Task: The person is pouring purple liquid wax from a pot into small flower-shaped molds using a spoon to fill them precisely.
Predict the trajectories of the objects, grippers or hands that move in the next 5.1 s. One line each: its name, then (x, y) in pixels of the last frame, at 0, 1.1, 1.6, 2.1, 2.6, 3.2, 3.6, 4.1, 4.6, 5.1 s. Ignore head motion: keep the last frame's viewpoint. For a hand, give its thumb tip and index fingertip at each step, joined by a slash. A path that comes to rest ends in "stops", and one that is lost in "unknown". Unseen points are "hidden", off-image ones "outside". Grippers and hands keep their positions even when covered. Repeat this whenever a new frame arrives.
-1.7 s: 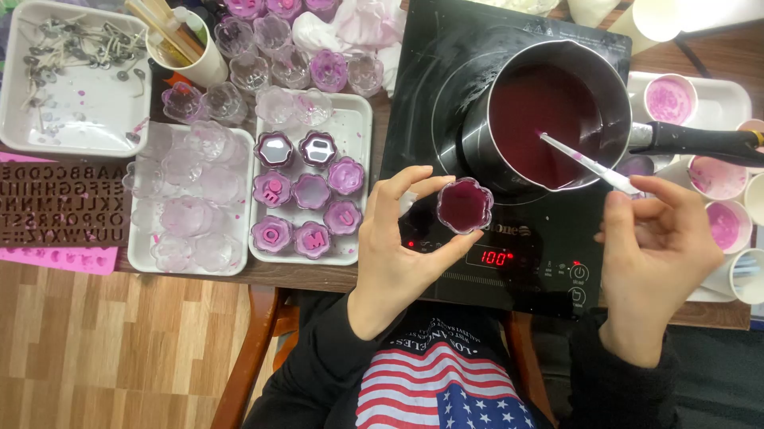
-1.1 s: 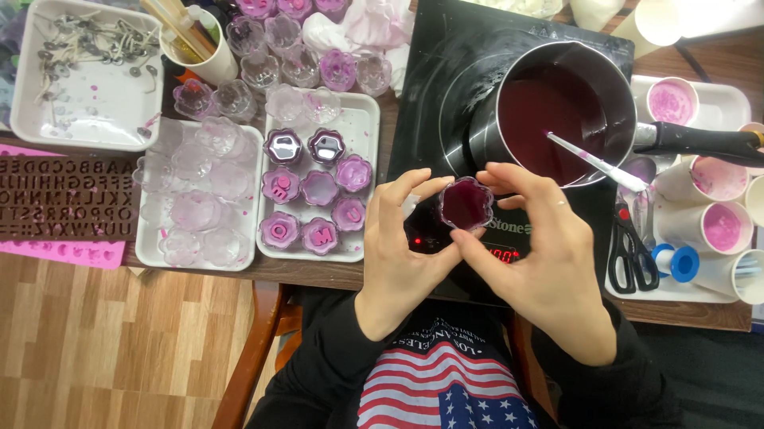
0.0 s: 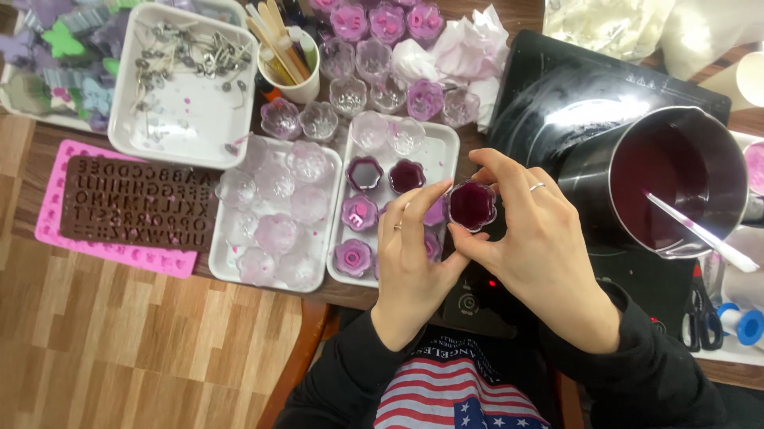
flower-shaped clear mold: (472, 205) (449, 159) (444, 162) (440, 164) (448, 167) (459, 171) (468, 175) stops
flower-shaped clear mold: (407, 135) (407, 135) (407, 135) (407, 135) (407, 135) (414, 139) (491, 190) (590, 290) (600, 304) (595, 300)
long metal spoon: (698, 230) (698, 230) (698, 230) (698, 230) (698, 230) (698, 230) (698, 230) (698, 230) (686, 240) (642, 227)
left hand: (472, 233)/(441, 180) (416, 201)/(415, 148) (416, 201)/(411, 149) (411, 197)/(400, 143) (404, 200)/(392, 144) (404, 202)/(384, 142) (473, 237)/(454, 168) (574, 315)/(569, 259) (591, 327)/(589, 277) (588, 322)/(587, 272)
right hand: (455, 225)/(477, 151) (437, 176)/(451, 119) (435, 181)/(442, 123) (429, 165)/(422, 127) (428, 168)/(401, 127) (424, 168)/(407, 102) (487, 223)/(496, 135) (584, 320)/(622, 256) (758, 278)/outside (691, 253)/(702, 247)

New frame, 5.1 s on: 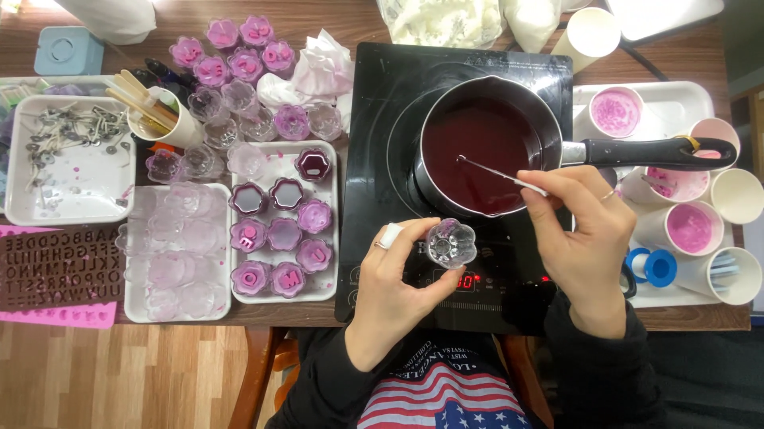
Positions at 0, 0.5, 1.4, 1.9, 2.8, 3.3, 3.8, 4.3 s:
flower-shaped clear mold: (450, 244) (448, 237) (447, 231) stops
long metal spoon: (501, 175) (547, 187) (534, 181) (547, 191) (554, 242) (547, 176) (530, 186) (524, 173)
left hand: (457, 267)/(437, 222) (457, 261)/(435, 217) (456, 256)/(421, 199) (456, 254)/(430, 209) stops
right hand: (525, 185)/(529, 177) (591, 183)/(587, 181) (638, 195)/(630, 195) (662, 205)/(653, 205) (667, 259)/(659, 253) (631, 201)/(628, 198) (589, 191)/(582, 190) (613, 188)/(604, 187)

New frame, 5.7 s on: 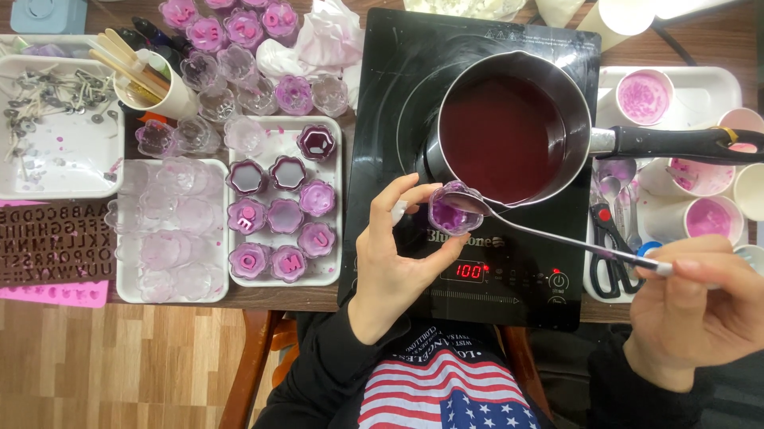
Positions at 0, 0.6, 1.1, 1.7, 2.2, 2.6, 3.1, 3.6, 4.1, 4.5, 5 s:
long metal spoon: (555, 237) (559, 166) (544, 176) (550, 162) (555, 206) (565, 230) (570, 210) (552, 170) (530, 167) (550, 168) (551, 210)
left hand: (464, 233)/(413, 174) (460, 235)/(427, 181) (459, 233)/(432, 187) (460, 235)/(435, 188) (464, 235)/(427, 173) (460, 233)/(427, 174) (457, 235)/(432, 188) (459, 236)/(425, 181) (463, 238)/(425, 182) (462, 238)/(420, 182) (465, 236)/(417, 178)
right hand: (686, 270)/(682, 264) (657, 191)/(649, 192) (623, 186)/(615, 184) (659, 189)/(653, 186) (677, 215)/(664, 222) (680, 250)/(674, 245) (691, 232)/(681, 238) (632, 197)/(626, 191) (628, 187)/(619, 184) (656, 198)/(652, 194) (672, 222)/(661, 223)

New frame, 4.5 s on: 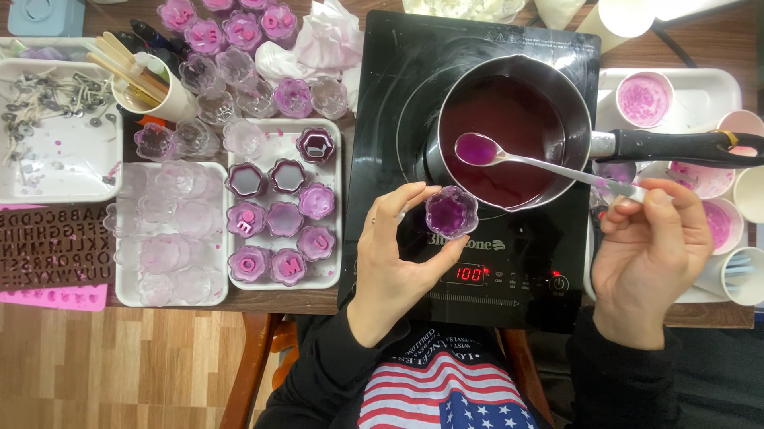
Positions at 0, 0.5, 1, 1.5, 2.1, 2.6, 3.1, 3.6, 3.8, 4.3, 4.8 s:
long metal spoon: (549, 168) (550, 210) (545, 240) (558, 171) (537, 175) (548, 166) (553, 210) (544, 250) (550, 259) (539, 267) (532, 266)
right hand: (655, 198)/(651, 194) (671, 222)/(659, 223) (664, 273)/(664, 266) (667, 200)/(656, 200) (620, 192)/(612, 191) (653, 200)/(647, 201) (671, 226)/(658, 227) (669, 296)/(680, 282) (659, 317)/(678, 309) (614, 324)/(641, 324) (600, 317)/(625, 320)

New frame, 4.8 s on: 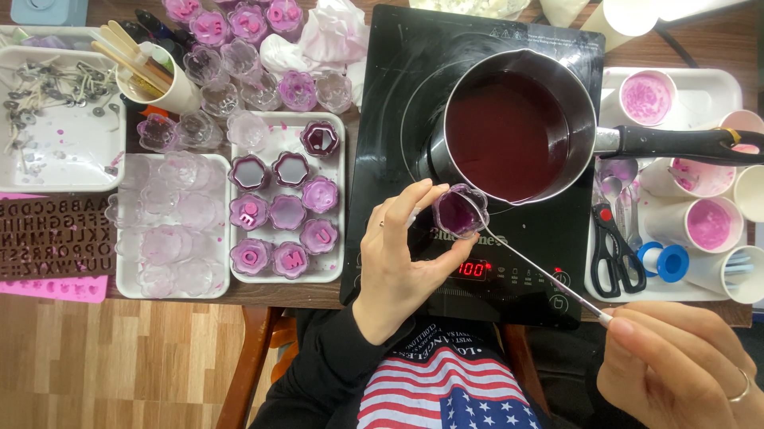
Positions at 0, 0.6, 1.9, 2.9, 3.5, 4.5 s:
long metal spoon: (534, 265) (541, 266) (539, 270) (584, 241) (556, 169) (552, 165)
right hand: (601, 317)/(626, 319) (619, 325)/(639, 326) (609, 331)/(626, 335) (731, 291)/(725, 275) (653, 184)/(645, 184) (659, 191)/(653, 188)

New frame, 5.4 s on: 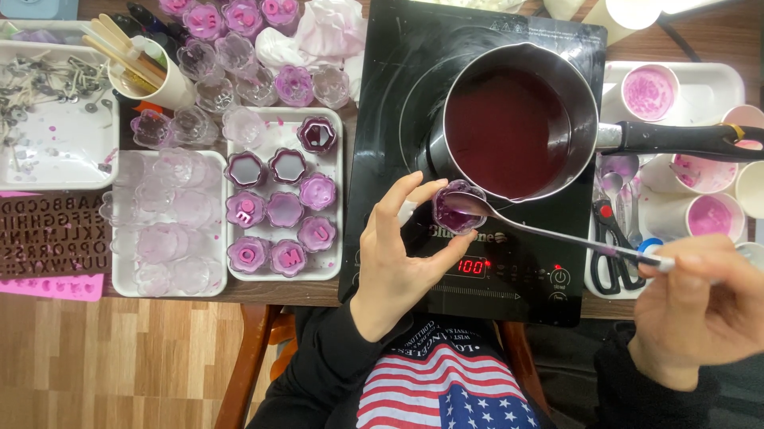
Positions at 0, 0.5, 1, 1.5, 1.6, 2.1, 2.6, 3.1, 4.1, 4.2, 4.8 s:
long metal spoon: (555, 236) (580, 173) (552, 173) (540, 156) (546, 156) (559, 204) (547, 243) (571, 196) (536, 159) (537, 158) (559, 193)
right hand: (691, 267)/(686, 263) (698, 201)/(686, 201) (625, 185)/(619, 186) (640, 178)/(632, 179) (652, 179)/(644, 180) (679, 214)/(666, 217) (674, 281)/(674, 273) (689, 219)/(679, 223) (634, 181)/(626, 182) (638, 182)/(630, 181) (677, 208)/(664, 211)

